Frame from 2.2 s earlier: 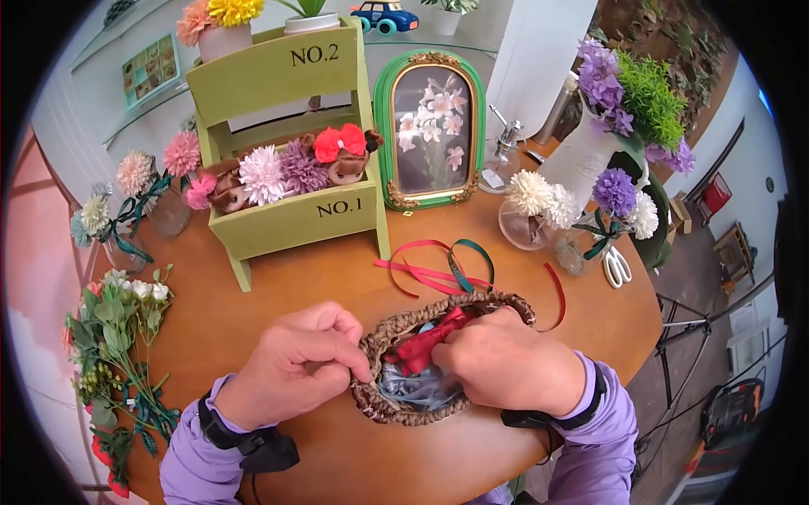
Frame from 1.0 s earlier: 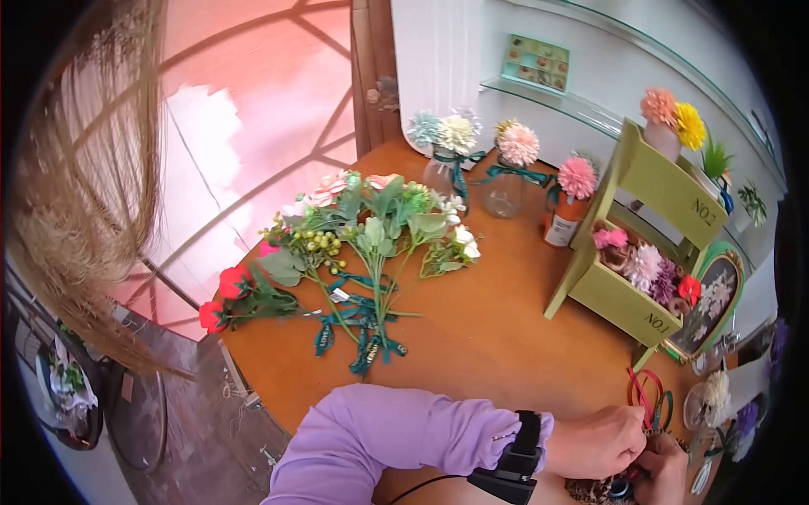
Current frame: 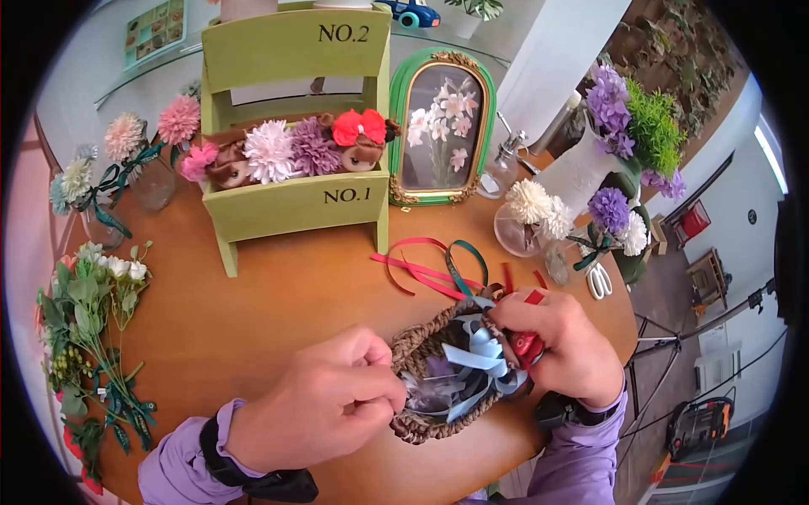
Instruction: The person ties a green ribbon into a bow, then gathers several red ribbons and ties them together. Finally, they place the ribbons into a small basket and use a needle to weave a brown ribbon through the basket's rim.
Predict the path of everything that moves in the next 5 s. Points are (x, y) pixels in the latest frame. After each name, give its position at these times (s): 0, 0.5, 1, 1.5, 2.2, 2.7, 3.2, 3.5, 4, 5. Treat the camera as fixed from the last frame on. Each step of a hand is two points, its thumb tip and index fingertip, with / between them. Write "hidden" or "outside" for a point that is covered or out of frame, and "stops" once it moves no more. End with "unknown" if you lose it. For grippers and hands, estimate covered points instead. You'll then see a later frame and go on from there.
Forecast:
small woven basket: (455, 366) (449, 356) (461, 360) (460, 362) (461, 363) (470, 375) (473, 394) (478, 387) (481, 386) (479, 379)
bundle of red ribbons: (528, 341) (488, 355) (456, 340) (432, 352) (430, 349) (513, 337) stops
light blue ribbon bundle: (478, 356) (443, 352) (467, 328) (458, 333) (452, 330) (482, 323) stops
silver needle: hidden hidden hidden hidden hidden hidden hidden (483, 338) (584, 306) (439, 374)
left hand: (377, 401)/(398, 404) (379, 398)/(401, 401) (379, 399)/(400, 402) (377, 399)/(398, 402) (373, 401)/(400, 403) (379, 403)/(403, 407) (383, 406)/(407, 415) (385, 407)/(408, 416) (380, 407)/(404, 416) (389, 391)/(397, 365)
right hand: (515, 357)/(497, 336) (487, 358)/(477, 335) (464, 406)/(435, 404) (457, 368)/(459, 362) (443, 380)/(448, 375) (462, 381)/(451, 371) (490, 346)/(473, 339) (501, 335)/(493, 316) (608, 271)/(601, 266) (436, 405)/(426, 382)

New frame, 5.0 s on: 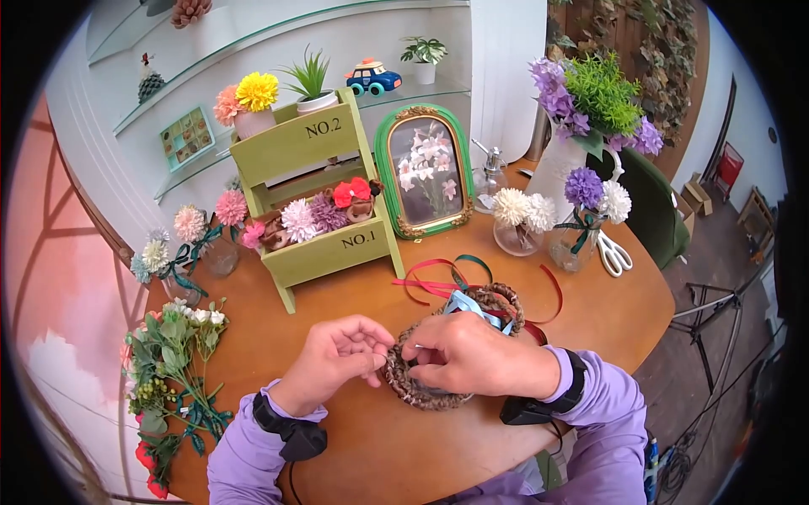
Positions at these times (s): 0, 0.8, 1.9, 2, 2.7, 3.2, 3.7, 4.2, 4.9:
silver needle: (421, 346) (412, 353) (417, 364) (418, 354) (417, 361) (411, 360) (408, 355) (409, 355) (436, 355)
left hand: (383, 358)/(391, 342) (378, 362)/(368, 352) (381, 373)/(369, 367) (381, 374)/(368, 368) (379, 374)/(364, 372) (375, 368)/(353, 366) (377, 365)/(362, 361) (382, 366)/(366, 361) (377, 368)/(357, 365)
right hand: (421, 369)/(413, 353) (412, 385)/(407, 365) (418, 386)/(418, 379) (416, 374)/(417, 369) (410, 382)/(412, 373) (398, 370)/(400, 360) (398, 371)/(401, 365) (395, 367)/(399, 360) (423, 317)/(403, 341)

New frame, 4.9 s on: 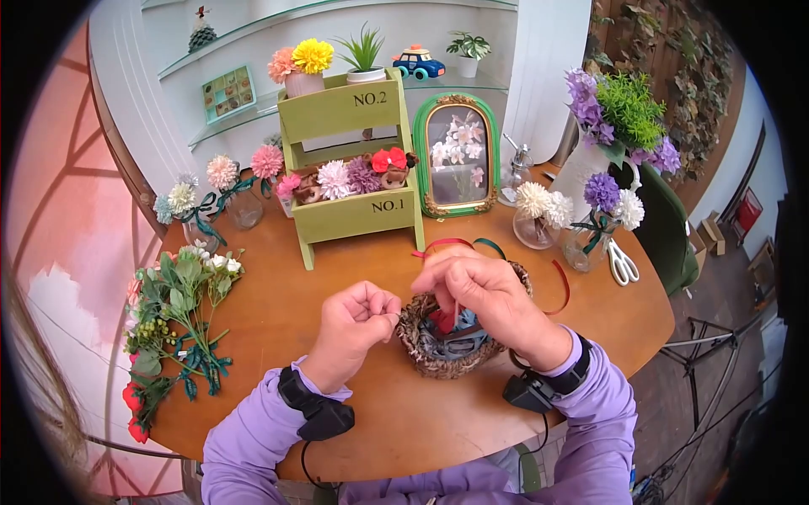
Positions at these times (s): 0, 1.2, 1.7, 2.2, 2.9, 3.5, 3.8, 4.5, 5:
silver needle: (455, 307) (408, 319) (407, 325) (406, 323) (449, 327) (455, 302) (453, 301) (437, 291) (432, 298)
left hand: (393, 320)/(375, 314) (390, 317)/(371, 319) (388, 307)/(379, 309) (395, 307)/(398, 305) (398, 301)/(399, 304) (393, 298)/(395, 304) (390, 293)/(396, 296) (390, 293)/(389, 296) (391, 308)/(397, 302)
right hand: (450, 267)/(425, 292) (419, 338)/(418, 326) (413, 367)/(411, 338) (414, 366)/(412, 338) (431, 333)/(433, 328) (440, 301)/(438, 313) (434, 307)/(437, 308) (427, 298)/(428, 300) (427, 305)/(424, 297)

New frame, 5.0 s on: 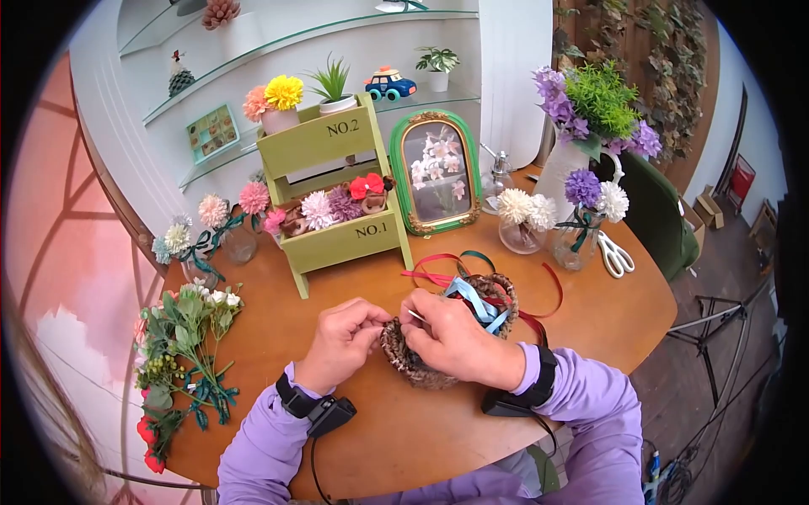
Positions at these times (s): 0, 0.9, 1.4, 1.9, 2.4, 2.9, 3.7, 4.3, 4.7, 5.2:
small woven basket: (446, 330) (449, 329) (451, 325) (452, 321) (453, 318) (453, 318) (432, 323) (395, 345) stops
silver needle: (416, 316) (417, 307) (405, 311) (410, 302) (421, 294) (422, 291) (481, 267) (462, 298) (388, 274) (393, 271)
left hand: (379, 329)/(384, 323) (385, 313)/(383, 311) (393, 339)/(380, 361) (400, 327)/(394, 343) (371, 305)/(372, 323) (380, 315)/(402, 305) (358, 300)/(364, 286) (344, 299)/(348, 289) (356, 289)/(363, 276) (365, 289)/(371, 281)
right hand: (411, 324)/(408, 316) (392, 325)/(396, 323) (404, 316)/(411, 316) (410, 307)/(419, 310) (420, 297)/(413, 291) (420, 295)/(417, 288) (478, 282)/(489, 278) (459, 327)/(459, 323) (383, 295)/(382, 278) (388, 282)/(394, 277)

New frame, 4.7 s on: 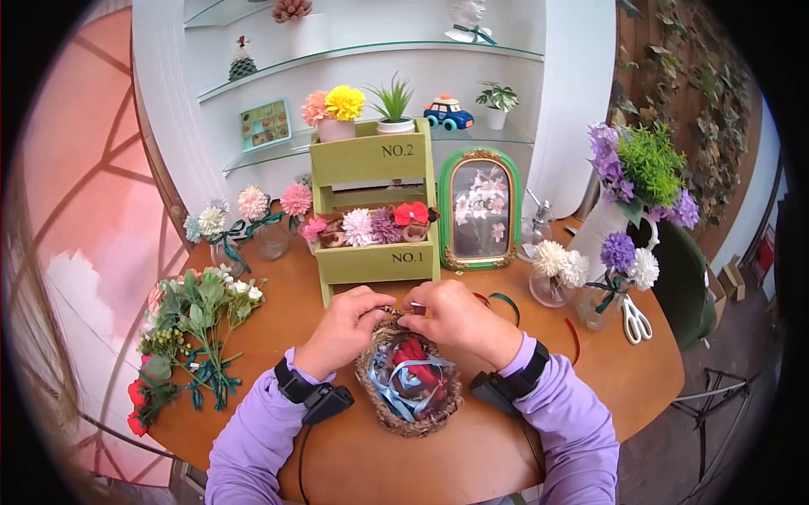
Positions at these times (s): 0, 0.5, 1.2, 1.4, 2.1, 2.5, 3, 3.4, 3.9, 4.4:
small woven basket: (407, 375) (409, 378) (409, 382) (410, 382) (403, 384) (403, 377) (404, 372) (405, 364) (396, 361) (389, 357)
silver needle: (417, 306) (423, 303) (426, 306) (422, 303) (424, 304) (431, 299) (466, 267) (476, 300) (436, 379) (434, 385)
left hand: (383, 314)/(392, 303) (391, 315)/(399, 309) (391, 320)/(392, 315) (393, 319)/(393, 315) (368, 335)/(364, 329) (374, 325)/(372, 323) (413, 429)/(427, 404) (403, 427)/(403, 414) (373, 394)/(399, 404) (383, 414)/(403, 396)
right hand: (408, 324)/(410, 308) (416, 313)/(422, 309) (409, 312)/(411, 312) (409, 314)/(415, 314) (399, 322)/(401, 313) (409, 313)/(412, 303) (441, 277)/(445, 277) (442, 324)/(445, 318) (438, 389)/(425, 389) (426, 411)/(407, 374)

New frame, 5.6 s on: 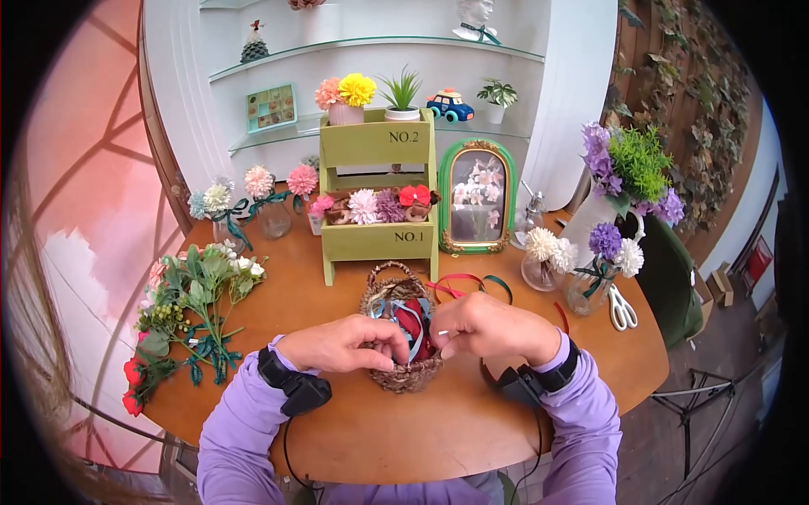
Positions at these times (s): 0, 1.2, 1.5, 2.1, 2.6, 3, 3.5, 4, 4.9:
small woven basket: (401, 331) (409, 327) (416, 326) (416, 331) (405, 332) (404, 333) (401, 324) stops
silver needle: (446, 332) (457, 316) (447, 312) (463, 305) (438, 352) (444, 341) (429, 340) (422, 350) (419, 346)
left hand: (391, 374)/(397, 370) (393, 311)/(398, 287) (416, 358)/(422, 339) (418, 378)/(431, 353) (406, 379)/(407, 365) (412, 377)/(415, 361) (401, 367)/(402, 352) (400, 367)/(399, 353) (400, 370)/(405, 348)
right hand: (449, 355)/(449, 346) (456, 332)/(457, 323) (443, 327)/(444, 318) (461, 318)/(453, 310) (439, 370)/(429, 359) (439, 359)/(440, 354) (446, 351)/(455, 349) (446, 350)/(449, 348) (447, 345)/(435, 339)

